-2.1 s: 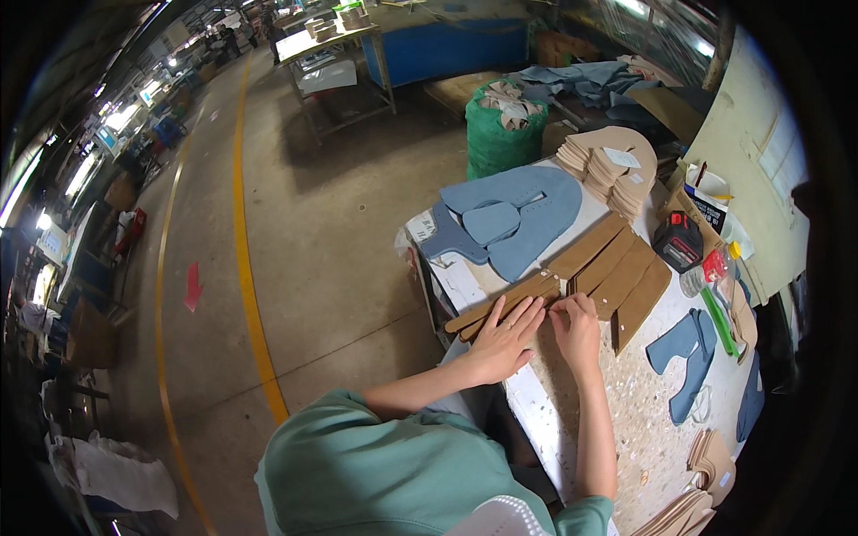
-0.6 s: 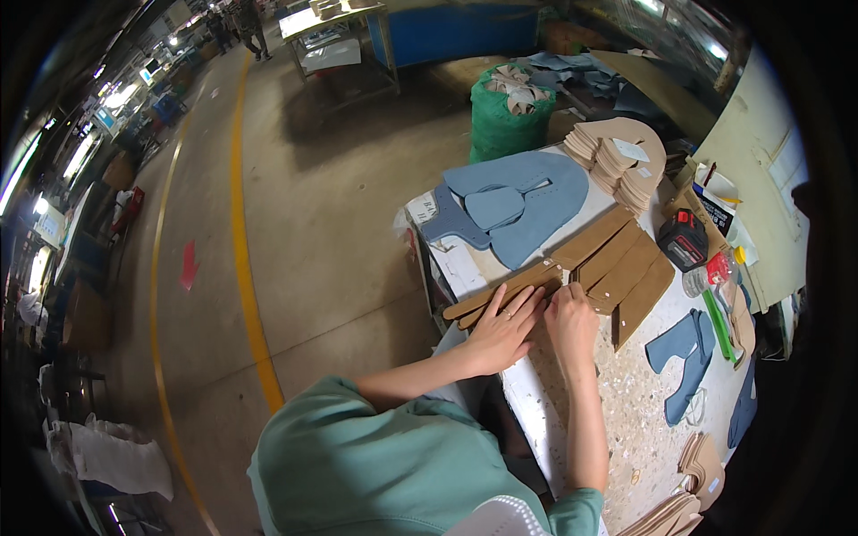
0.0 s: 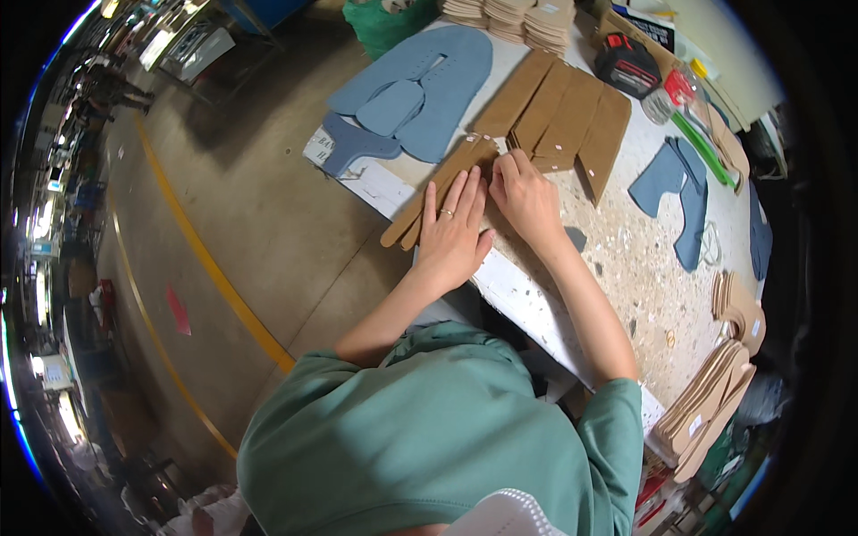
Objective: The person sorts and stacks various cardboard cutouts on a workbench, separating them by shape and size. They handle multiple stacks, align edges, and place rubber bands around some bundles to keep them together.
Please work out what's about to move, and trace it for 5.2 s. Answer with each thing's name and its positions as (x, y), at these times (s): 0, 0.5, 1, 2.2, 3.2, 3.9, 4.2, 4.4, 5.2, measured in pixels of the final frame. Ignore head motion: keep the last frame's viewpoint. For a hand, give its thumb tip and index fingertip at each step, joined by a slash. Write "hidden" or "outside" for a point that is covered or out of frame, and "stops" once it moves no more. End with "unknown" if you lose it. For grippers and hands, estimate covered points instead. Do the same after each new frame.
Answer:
narrow brown strip: hidden (513, 190) (582, 221) (571, 284) (557, 293) (503, 211) (474, 193) stops
left hand: (491, 234)/(480, 183) (495, 187)/(501, 165) (568, 229)/(571, 225) (567, 264)/(570, 257) (552, 272)/(555, 264) (482, 239)/(482, 230) (455, 220)/(448, 201) (455, 221)/(451, 201) (559, 151)/(559, 138)
right hand: (497, 178)/(503, 174) (535, 189)/(540, 179) (585, 244)/(596, 238) (582, 265)/(591, 268) (590, 279)/(589, 275) (533, 175)/(534, 181) (502, 158)/(507, 163) (499, 163)/(510, 169) (583, 170)/(596, 168)

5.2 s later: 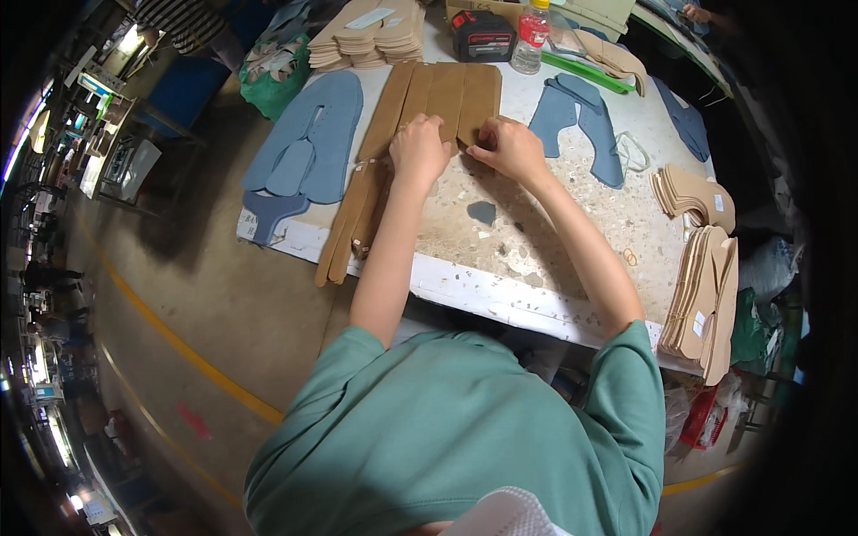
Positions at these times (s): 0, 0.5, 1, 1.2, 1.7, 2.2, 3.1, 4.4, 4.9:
wide brown pointed cutout: (445, 99) (447, 96) (482, 231) (478, 243) (479, 241) (492, 251) hidden (490, 254) (490, 254)
wide brown pointed cutout: (480, 100) (542, 84) (525, 248) (521, 255) (517, 251) (529, 258) stops
slim brown pointed cutout: hidden hidden hidden hidden hidden hidden hidden (401, 99) (385, 112)
left hand: (445, 143)/(441, 132) (446, 116)/(445, 112) (474, 302)/(483, 295) (444, 306)/(439, 309) (467, 274)/(471, 242) (476, 280)/(485, 248) unknown
right hand: (474, 149)/(487, 142) (567, 95)/(567, 93) (539, 299)/(533, 287) (575, 257)/(576, 234) (530, 268)/(534, 237) (538, 277)/(542, 246) (549, 274)/(554, 268) (606, 249)/(613, 258) (604, 255)/(608, 263)

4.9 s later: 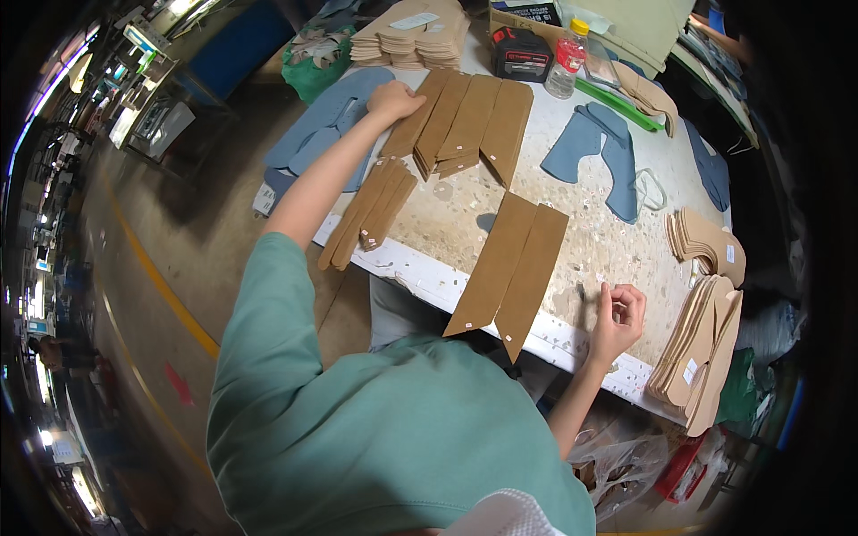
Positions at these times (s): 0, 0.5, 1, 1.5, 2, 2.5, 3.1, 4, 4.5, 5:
slim brown pointed cutout: (416, 114) (417, 98) (561, 247) (588, 284) (591, 311) (598, 317) (566, 278) (556, 288) stops
slim brown pointed cutout: hidden hidden hidden (435, 94) (427, 104) (425, 102) (413, 117) (469, 183) (559, 308) (577, 304)
left hand: (424, 100)/(410, 99) (439, 75)/(425, 60) (554, 236)/(574, 188) (444, 123)/(426, 114) (438, 117)/(415, 98) (435, 113)/(420, 93) (439, 114)/(424, 100) (472, 169)/(491, 141) (514, 283)/(530, 268) (461, 225)/(467, 222)
right hand: (606, 287)/(608, 295) (605, 287)/(606, 292) (597, 251)/(583, 228) (607, 283)/(608, 264) (609, 308)/(609, 288) (610, 318)/(608, 298) (575, 294)/(592, 260) (592, 312)/(595, 296) (583, 323)/(594, 298) (581, 309)/(594, 283)

